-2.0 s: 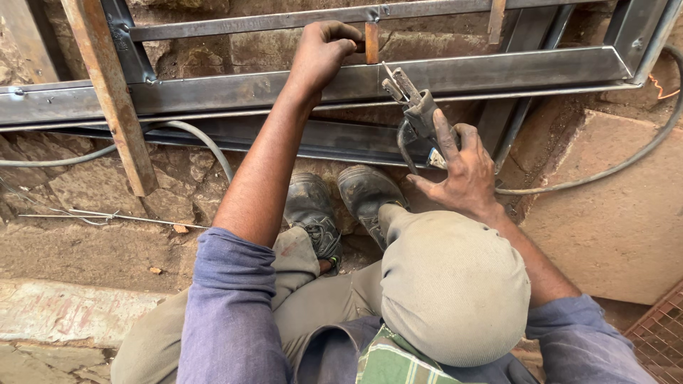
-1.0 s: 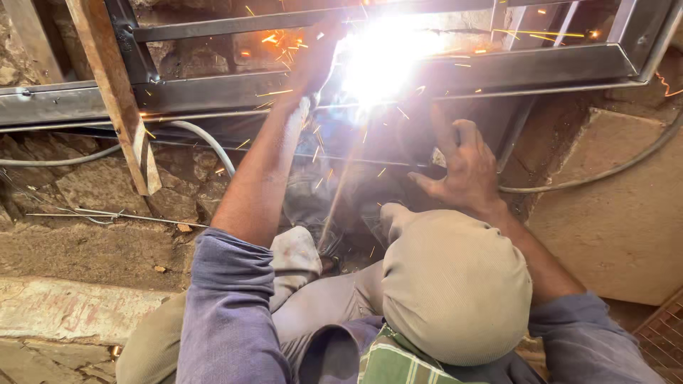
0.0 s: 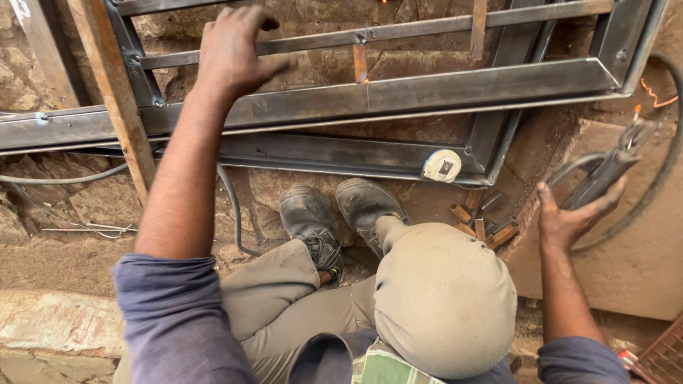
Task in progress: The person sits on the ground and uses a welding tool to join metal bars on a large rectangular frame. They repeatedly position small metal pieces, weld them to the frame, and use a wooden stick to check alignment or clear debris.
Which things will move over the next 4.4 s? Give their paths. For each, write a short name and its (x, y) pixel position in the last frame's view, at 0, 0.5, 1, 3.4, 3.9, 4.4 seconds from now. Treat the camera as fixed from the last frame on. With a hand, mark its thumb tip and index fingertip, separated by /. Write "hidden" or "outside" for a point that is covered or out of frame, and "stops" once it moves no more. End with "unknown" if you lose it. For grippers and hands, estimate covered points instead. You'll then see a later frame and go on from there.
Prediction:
left hand: (292, 64)/(268, 26) (279, 115)/(258, 29) (270, 106)/(251, 17) unknown
right hand: (540, 191)/(623, 186) (543, 189)/(613, 184) (577, 180)/(629, 173) (351, 375)/(349, 357) (377, 360)/(368, 356) (404, 348)/(390, 339)

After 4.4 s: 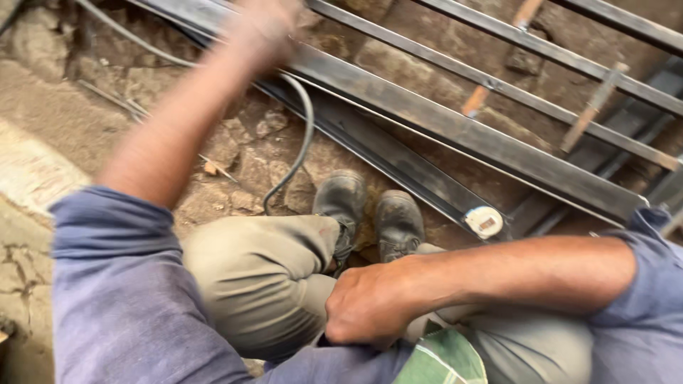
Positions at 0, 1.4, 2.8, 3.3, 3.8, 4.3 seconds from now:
white tape measure: (483, 222) (487, 219) (438, 98) (469, 20) (489, 72) (418, 208)
long rusty straight bar: hidden (252, 33) (386, 36) (367, 64) (377, 49) outside
left hand: (295, 51)/(301, 35) (257, 75)/(225, 38) (380, 89)/(364, 76) (368, 101)/(352, 56) (375, 71)/(363, 47) (360, 78)/(355, 41)
right hand: (379, 343)/(365, 330) (489, 207)/(491, 214) (431, 131)/(431, 87) (470, 46)/(483, 28) (480, 112)/(494, 68) (407, 225)/(417, 193)

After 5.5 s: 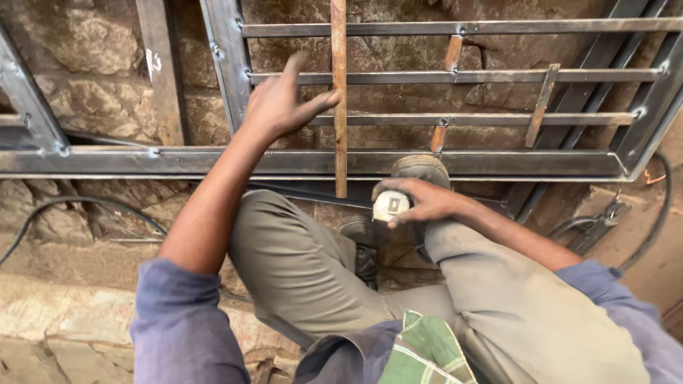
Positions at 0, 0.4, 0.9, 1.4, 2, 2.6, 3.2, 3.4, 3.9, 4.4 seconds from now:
white tape measure: (391, 206) (393, 201) (396, 205) (394, 203) (439, 94) outside outside outside outside outside
long rusty straight bar: (339, 75) (336, 42) (343, 62) (341, 97) (336, 57) (329, 39) (329, 29) (330, 29) (325, 25) (323, 124)
left hand: (332, 103)/(297, 60) (342, 52)/(319, 20) (352, 40)/(325, 8) (348, 39)/(335, 45) (400, 97)/(409, 53) (326, 35)/(301, 31) (333, 39)/(318, 35) (334, 39)/(318, 36) (319, 15)/(312, 23) outside
right hand: (391, 230)/(373, 201) (392, 222)/(378, 192) (396, 223)/(380, 192) (396, 224)/(379, 193) (426, 108)/(428, 79) outside outside outside outside outside

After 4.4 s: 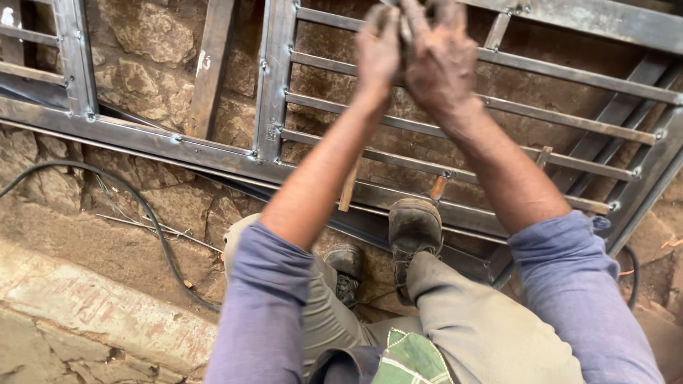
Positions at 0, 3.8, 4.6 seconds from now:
white tape measure: (410, 13) outside outside
long rusty straight bar: (356, 160) (368, 54) (379, 58)
left hand: (392, 11)/(401, 6) outside outside
right hand: (410, 42)/outside (364, 75)/(384, 19) (404, 52)/(433, 1)

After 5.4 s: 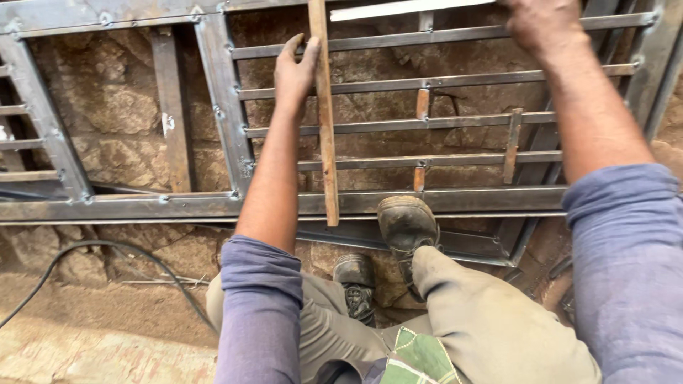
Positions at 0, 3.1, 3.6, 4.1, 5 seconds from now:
white tape measure: (510, 3) hidden (190, 187) (219, 199) (228, 197)
long rusty straight bar: (324, 91) hidden (347, 157) (350, 176) (347, 187)

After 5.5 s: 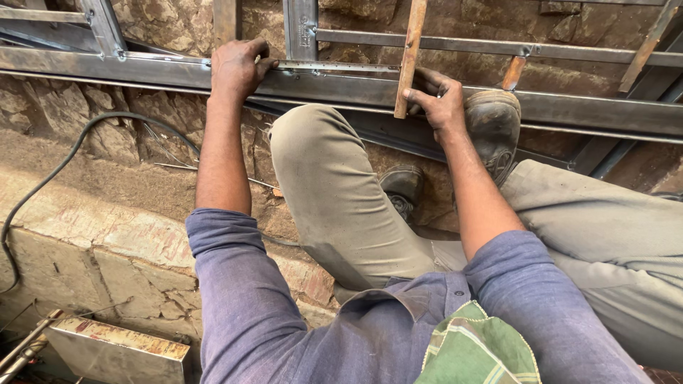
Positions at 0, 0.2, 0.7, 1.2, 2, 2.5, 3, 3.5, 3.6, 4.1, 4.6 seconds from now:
long rusty straight bar: (412, 45) (413, 43) (419, 41) outside outside outside outside outside outside outside outside
white chalk stick: hidden hidden hidden (479, 43) outside outside outside outside outside outside outside
left hand: (276, 62)/(264, 56) (275, 63)/(264, 57) (278, 63)/(266, 57) (273, 107)/(245, 104) (275, 84)/(266, 87) (410, 10)/outside (406, 23)/outside outside outside outside outside
right hand: (405, 94)/(415, 67) (405, 94)/(413, 68) (406, 92)/(421, 61) (477, 40)/outside outside outside outside outside outside outside outside

